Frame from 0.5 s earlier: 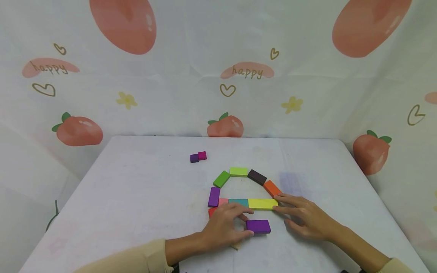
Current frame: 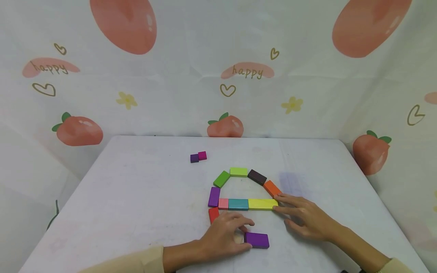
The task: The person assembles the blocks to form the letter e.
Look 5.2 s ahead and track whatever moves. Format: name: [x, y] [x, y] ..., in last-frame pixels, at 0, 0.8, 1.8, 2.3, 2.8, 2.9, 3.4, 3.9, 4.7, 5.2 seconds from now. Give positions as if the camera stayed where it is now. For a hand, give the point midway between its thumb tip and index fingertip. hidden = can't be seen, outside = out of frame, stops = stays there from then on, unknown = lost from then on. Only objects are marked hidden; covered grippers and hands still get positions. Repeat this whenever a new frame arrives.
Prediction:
small dark purple square block: [195, 158] [195, 158] [195, 158] [195, 158] [195, 158] [194, 157] [191, 157] [210, 167] [257, 214] [272, 235]
left hand: [252, 237] [250, 243] [223, 182] [191, 156] [189, 153] [188, 153] [185, 153] [206, 165] [254, 210] [271, 233]

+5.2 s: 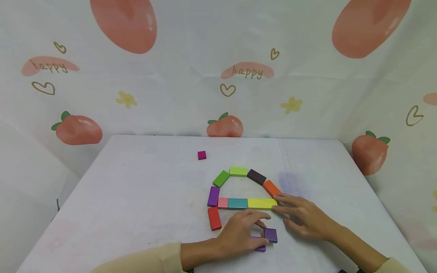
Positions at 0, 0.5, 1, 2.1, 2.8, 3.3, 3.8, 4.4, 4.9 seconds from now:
small dark purple square block: [270, 235] [274, 243] stops
small magenta square block: [202, 155] [202, 155] [202, 155] [202, 155] [202, 155] [202, 155] [203, 155] [221, 160] [256, 195]
left hand: [270, 232] [274, 239] [275, 236] [260, 199] [204, 149] [196, 150] [198, 151] [219, 159] [255, 191]

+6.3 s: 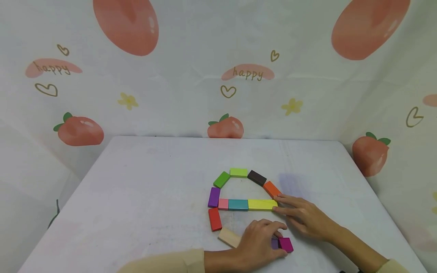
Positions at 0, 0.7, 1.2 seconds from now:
left hand: [288, 244] [287, 245] [280, 237]

